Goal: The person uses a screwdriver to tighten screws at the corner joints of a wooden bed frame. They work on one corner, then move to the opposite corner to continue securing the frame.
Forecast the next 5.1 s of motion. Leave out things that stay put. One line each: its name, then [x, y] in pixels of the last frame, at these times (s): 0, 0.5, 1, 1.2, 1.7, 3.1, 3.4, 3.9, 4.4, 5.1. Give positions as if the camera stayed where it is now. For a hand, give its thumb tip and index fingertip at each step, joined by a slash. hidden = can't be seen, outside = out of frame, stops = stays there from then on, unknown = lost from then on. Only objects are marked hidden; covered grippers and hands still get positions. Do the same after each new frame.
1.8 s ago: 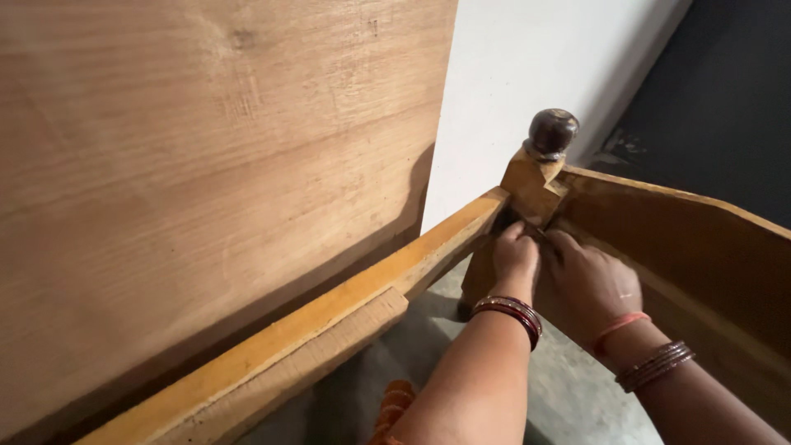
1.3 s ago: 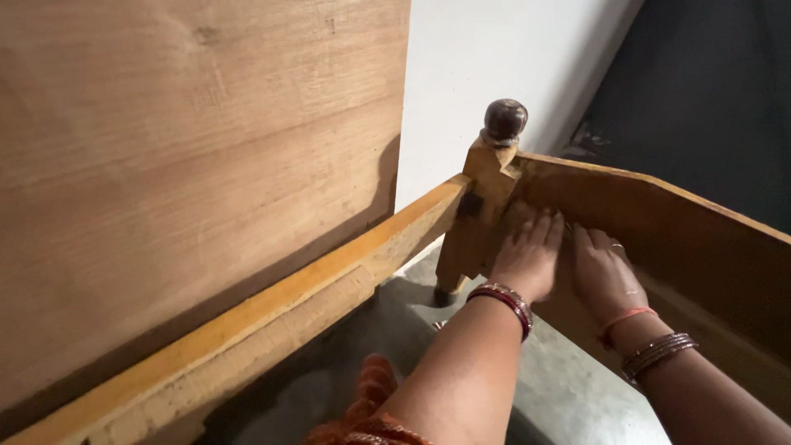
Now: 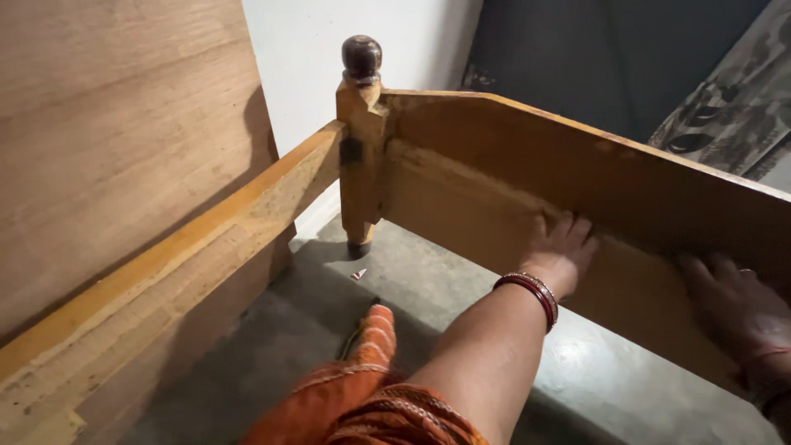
left hand: [568, 267]/[594, 239] [645, 291]/[673, 261] [722, 349]/[773, 312] [767, 375]/outside [783, 389]/outside outside outside outside outside outside
right hand: [696, 291]/[681, 257] [729, 278]/[739, 261] outside outside outside outside outside outside outside outside

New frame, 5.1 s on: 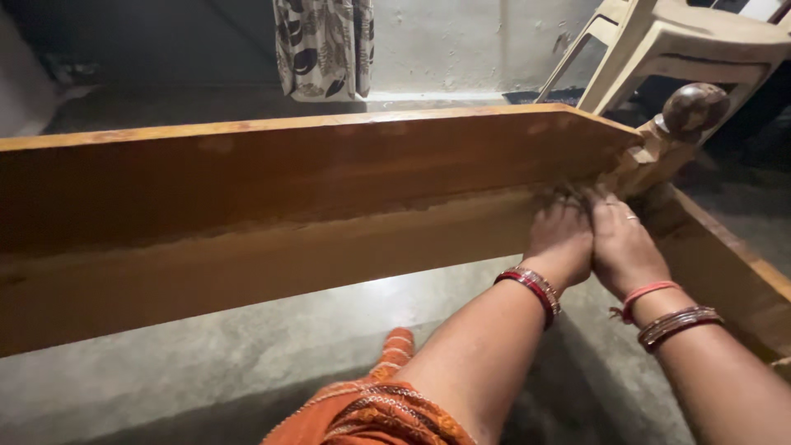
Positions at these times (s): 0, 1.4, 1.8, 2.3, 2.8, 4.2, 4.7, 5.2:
green-handled screwdriver: [581, 198] [614, 229] [623, 238] [633, 248] [622, 253] [633, 256] [635, 252] [620, 257]
left hand: [579, 247]/[580, 215] [587, 242]/[594, 207] [635, 261]/[629, 233] [625, 236]/[631, 235] [627, 246]/[629, 253] [631, 239]/[622, 237] [633, 239]/[629, 234] [619, 240]/[623, 245]
right hand: [598, 228]/[594, 197] [611, 241]/[616, 213] [634, 262]/[636, 261] [630, 256]/[655, 250] [616, 260]/[639, 256] [638, 254]/[644, 244] [640, 246]/[644, 238] [618, 258]/[620, 255]

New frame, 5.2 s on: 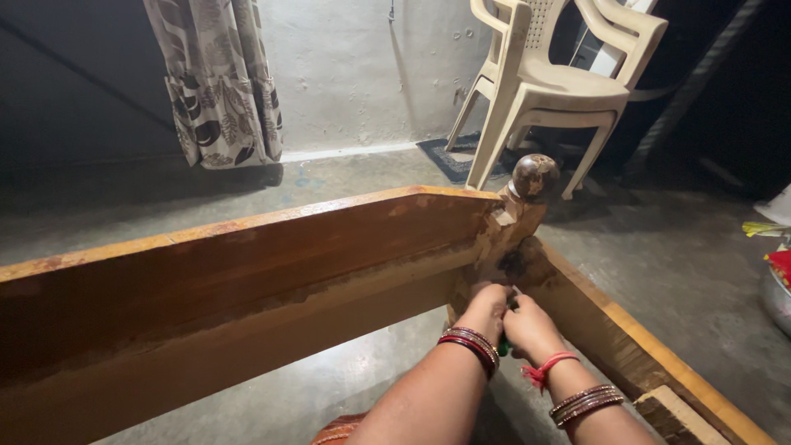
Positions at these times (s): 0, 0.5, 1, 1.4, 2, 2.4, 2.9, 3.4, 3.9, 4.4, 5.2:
green-handled screwdriver: [510, 305] [506, 300] [501, 302] [499, 298] [503, 300] [500, 301] [498, 300] [501, 301] [501, 295] [498, 296] [507, 300]
left hand: [511, 288]/[514, 292] [506, 285]/[508, 289] [495, 291]/[501, 295] [494, 294]/[498, 299] [496, 294]/[498, 301] [491, 292]/[492, 298] [493, 294]/[493, 301] [494, 297]/[500, 302] [503, 284]/[506, 294] [496, 281]/[505, 294] [536, 320]/[522, 334]
right hand: [504, 310]/[509, 304] [499, 299]/[501, 298] [493, 302]/[486, 308] [491, 307]/[484, 311] [492, 305]/[492, 307] [489, 296]/[510, 297] [492, 309]/[497, 314] [488, 305]/[485, 313] [495, 297]/[486, 297] [490, 292]/[484, 302] [502, 295]/[491, 301]

